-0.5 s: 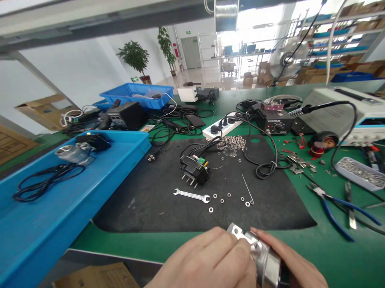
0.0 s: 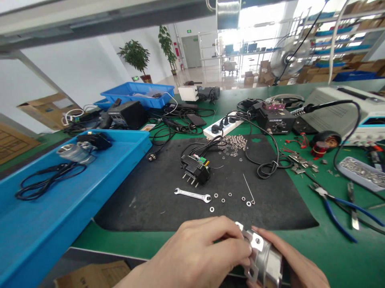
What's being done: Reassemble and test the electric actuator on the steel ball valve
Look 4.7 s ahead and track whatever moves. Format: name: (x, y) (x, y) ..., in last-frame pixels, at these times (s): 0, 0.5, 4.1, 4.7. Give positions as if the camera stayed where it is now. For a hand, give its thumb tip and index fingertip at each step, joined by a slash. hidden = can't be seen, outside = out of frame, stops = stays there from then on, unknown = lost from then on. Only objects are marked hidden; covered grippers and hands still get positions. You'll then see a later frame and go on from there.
steel ball valve: (261, 258) (262, 256) (241, 192) (226, 174)
black electric actuator with green circuit board: (196, 169) (196, 169) (192, 140) (205, 138)
left hand: (242, 256)/(248, 261) (248, 261)/(252, 248) (171, 134)/(197, 138) (204, 138)/(209, 132)

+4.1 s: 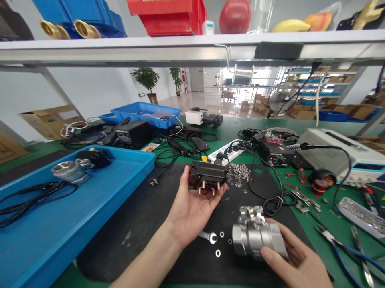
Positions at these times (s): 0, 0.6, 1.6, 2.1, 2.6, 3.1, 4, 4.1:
steel ball valve: (257, 237) (237, 210) (237, 211) (238, 209) hidden hidden hidden hidden
black electric actuator with green circuit board: (208, 174) (221, 171) (228, 179) (230, 180) (236, 191) (234, 187) stops
left hand: (190, 168)/(212, 172) (221, 174)/(224, 167) (231, 184)/(230, 172) (234, 191)/(229, 172) (240, 214)/(228, 172) (235, 210)/(228, 171) (229, 214)/(233, 173) (229, 214)/(233, 173)
right hand: (265, 246)/(265, 222) (239, 215)/(243, 201) (240, 212)/(243, 199) (241, 216)/(243, 197) (240, 218)/(247, 190) (238, 213)/(245, 174) (244, 187)/(235, 182) (244, 187)/(236, 183)

